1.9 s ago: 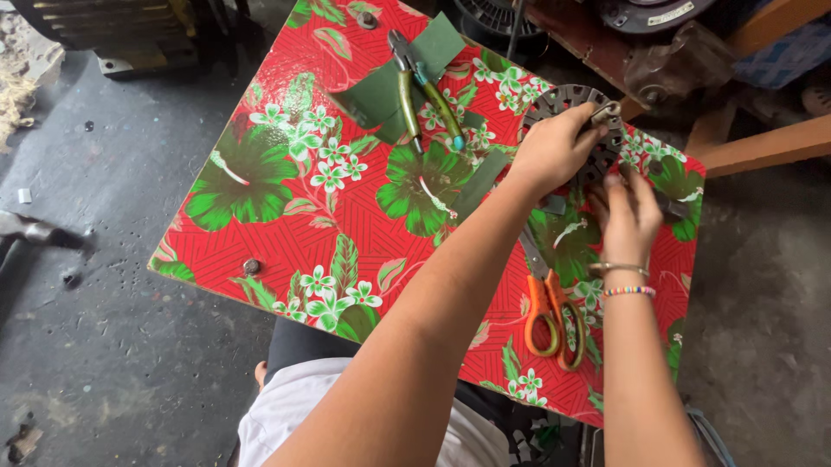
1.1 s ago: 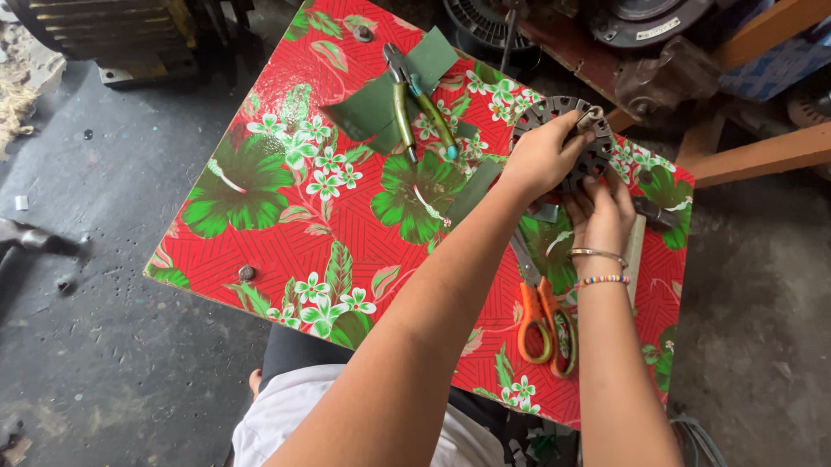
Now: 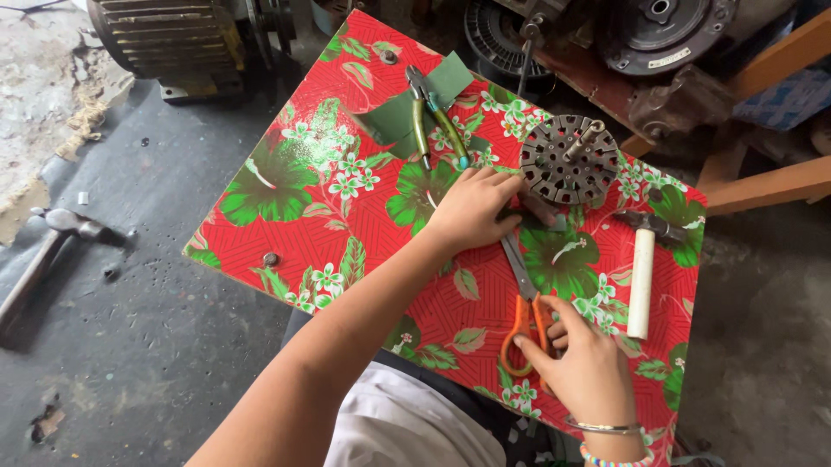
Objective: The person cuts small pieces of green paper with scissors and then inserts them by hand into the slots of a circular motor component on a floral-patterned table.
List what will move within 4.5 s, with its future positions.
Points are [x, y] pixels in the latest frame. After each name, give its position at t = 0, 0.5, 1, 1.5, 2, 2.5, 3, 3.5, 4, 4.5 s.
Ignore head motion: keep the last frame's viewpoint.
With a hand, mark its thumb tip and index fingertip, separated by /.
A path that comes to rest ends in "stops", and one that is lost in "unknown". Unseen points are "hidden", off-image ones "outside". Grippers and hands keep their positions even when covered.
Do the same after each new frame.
orange-handled scissors: [528, 297] [562, 339] [565, 338] [608, 288] [572, 242] [570, 231] [567, 244] [557, 256] stops
green paper strip: hidden hidden [525, 212] [519, 163] [543, 163] [551, 175] [548, 178] [537, 194] [538, 200] [539, 201]
left hand: [515, 223]/[521, 191] [522, 249]/[524, 194] [506, 218]/[522, 185] [491, 165]/[483, 165] [519, 170]/[525, 182] [531, 175]/[531, 184] [524, 181]/[526, 192] [516, 193]/[515, 203] [520, 201]/[514, 208] [522, 200]/[518, 202]
right hand: [521, 344]/[545, 301] [564, 388]/[583, 329] [575, 393]/[580, 327] [591, 365]/[605, 291] [546, 298]/[583, 239] [557, 286]/[581, 235] [550, 295]/[573, 253] [543, 305]/[560, 269] [548, 298]/[563, 267] [545, 298]/[558, 270]

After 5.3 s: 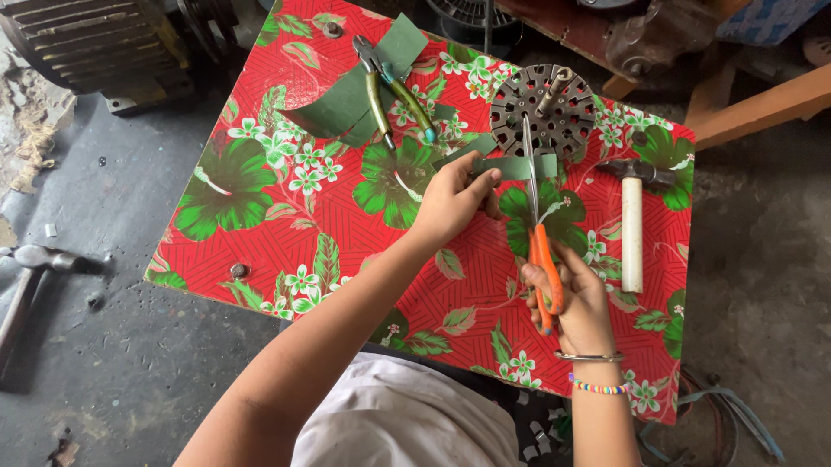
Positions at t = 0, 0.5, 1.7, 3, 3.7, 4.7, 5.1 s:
orange-handled scissors: [536, 226] [538, 224] [537, 229] [537, 228] [523, 240] stops
green paper strip: [515, 167] [515, 168] [514, 171] [514, 175] [482, 161] [537, 219] [537, 219]
small green paper piece: hidden hidden hidden hidden [562, 194] [562, 199] [545, 206]
left hand: [497, 171]/[491, 154] [499, 172]/[492, 182] [497, 173]/[489, 185] [499, 179]/[490, 190] [475, 169]/[469, 174] [511, 220]/[509, 189] [538, 236]/[539, 185]
right hand: [531, 271]/[538, 239] [529, 272]/[537, 238] [531, 272]/[539, 242] [525, 273]/[539, 233] [559, 273]/[566, 249] [571, 204]/[570, 191] [562, 209]/[564, 188]

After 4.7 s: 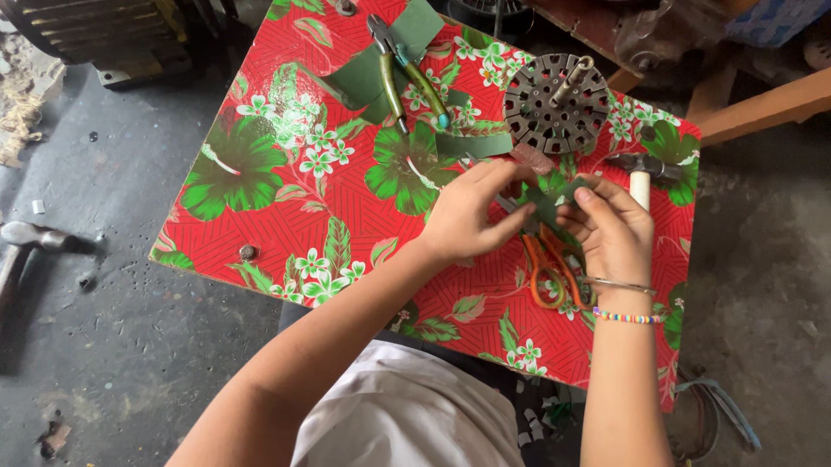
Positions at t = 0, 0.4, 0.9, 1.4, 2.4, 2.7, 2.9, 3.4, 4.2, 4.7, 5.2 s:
small green paper piece: [575, 191] [564, 197] [575, 193] [570, 190] [572, 195] [573, 188] [583, 172] [618, 111] [616, 117] [598, 101] hidden
left hand: [528, 210]/[527, 179] [557, 227]/[559, 176] [567, 215]/[570, 173] [559, 203]/[564, 173] [557, 206]/[556, 183] [560, 199]/[557, 176] [577, 184]/[569, 165] [594, 103]/[571, 57] [566, 104]/[564, 74] [564, 105]/[565, 73] [556, 102]/[569, 75]
right hand: [584, 197]/[583, 183] [579, 201]/[581, 180] [587, 197]/[590, 175] [580, 203]/[584, 173] [574, 210]/[575, 179] [575, 198]/[575, 173] [588, 182]/[589, 161] [625, 118]/[628, 102] [610, 116]/[610, 109] [595, 112]/[596, 105] [588, 116]/[591, 115]

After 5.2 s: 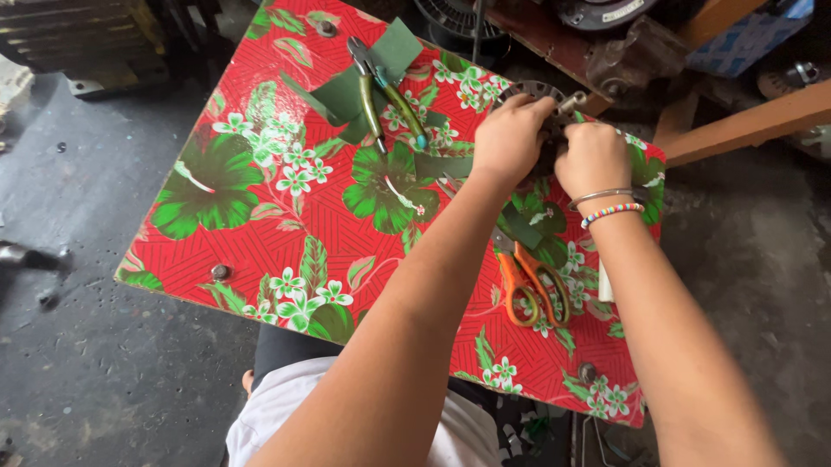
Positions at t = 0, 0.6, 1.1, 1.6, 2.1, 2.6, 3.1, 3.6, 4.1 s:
right hand: [566, 146]/[569, 144] [574, 140]/[575, 132] [566, 143]/[569, 133] [567, 146]/[571, 139] [570, 142]/[572, 140] [561, 137]/[570, 126] [560, 142]/[561, 127] [570, 147]/[566, 129] [569, 139]/[569, 122]

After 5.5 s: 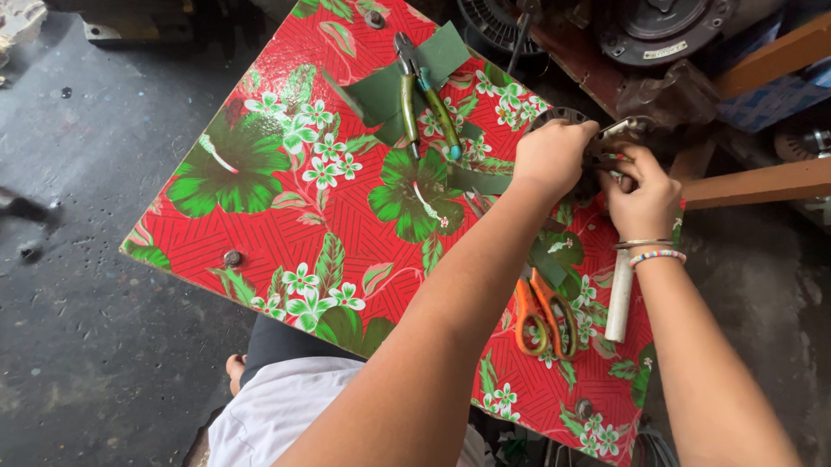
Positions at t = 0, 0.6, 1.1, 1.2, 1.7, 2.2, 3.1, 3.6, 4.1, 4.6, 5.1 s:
round slotted motor stator with shaft: [566, 153] [566, 154] [566, 153] [566, 153] [564, 153] [564, 155] [579, 170] stops
orange-handled scissors: [527, 278] [527, 278] [527, 278] [527, 278] [527, 278] [527, 278] [520, 291] [522, 287] [525, 294] [530, 299] [590, 285]
green paper strip: [548, 263] [548, 263] [548, 263] [548, 263] [548, 263] [548, 263] hidden hidden hidden [574, 225] [558, 178]
left hand: [573, 153]/[592, 135] [577, 157]/[586, 126] [577, 156]/[586, 125] [576, 155]/[587, 127] [573, 153]/[589, 135] [574, 155]/[589, 134] [568, 234]/[597, 184] [546, 279]/[557, 263] [567, 280]/[576, 271] [574, 233]/[555, 216] [556, 186]/[554, 189]
right hand: [604, 174]/[611, 149] [614, 171]/[615, 153] [609, 170]/[609, 157] [610, 171]/[608, 159] [602, 178]/[599, 166] [603, 182]/[597, 174] [539, 341]/[561, 334] [535, 339]/[557, 318] [538, 333]/[561, 300] [561, 351]/[569, 291] [587, 352]/[578, 298]

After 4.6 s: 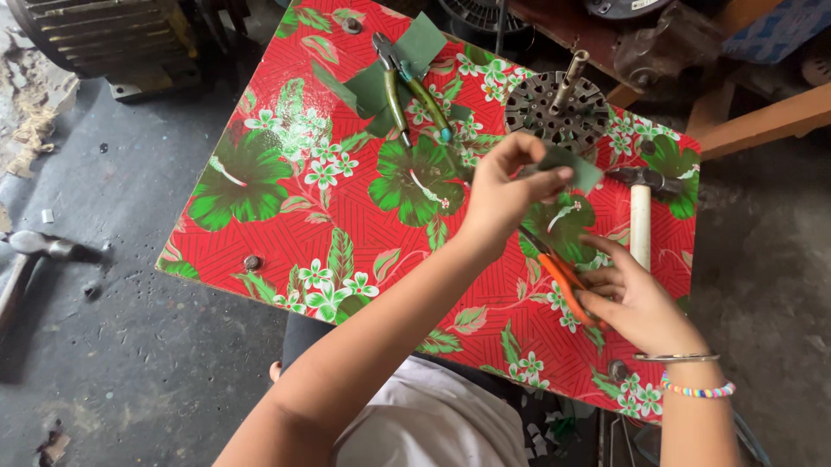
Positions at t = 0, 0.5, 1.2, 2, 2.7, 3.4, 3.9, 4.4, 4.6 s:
orange-handled scissors: [548, 258] [602, 230] [582, 225] [572, 233] [548, 254] [535, 250] stops
green paper strip: [566, 166] [541, 122] [558, 158] [549, 158] [477, 149] [499, 193] stops
small green paper piece: hidden hidden hidden [588, 156] [588, 156] [540, 168] [555, 161] [571, 160] [583, 158]
left hand: [568, 174]/[547, 162] [539, 128]/[540, 133] [560, 162]/[559, 176] [559, 163]/[548, 176] [492, 157]/[492, 161] [487, 190]/[493, 170] [538, 136]/[511, 89] [523, 143]/[525, 106] [516, 129]/[516, 91]
right hand: [582, 300]/[582, 241] [601, 291]/[590, 244] [571, 285]/[583, 219] [552, 290]/[570, 231] [547, 300]/[565, 254] [535, 182]/[552, 171] [554, 171]/[560, 164] [593, 167]/[584, 159] [603, 165]/[599, 154]

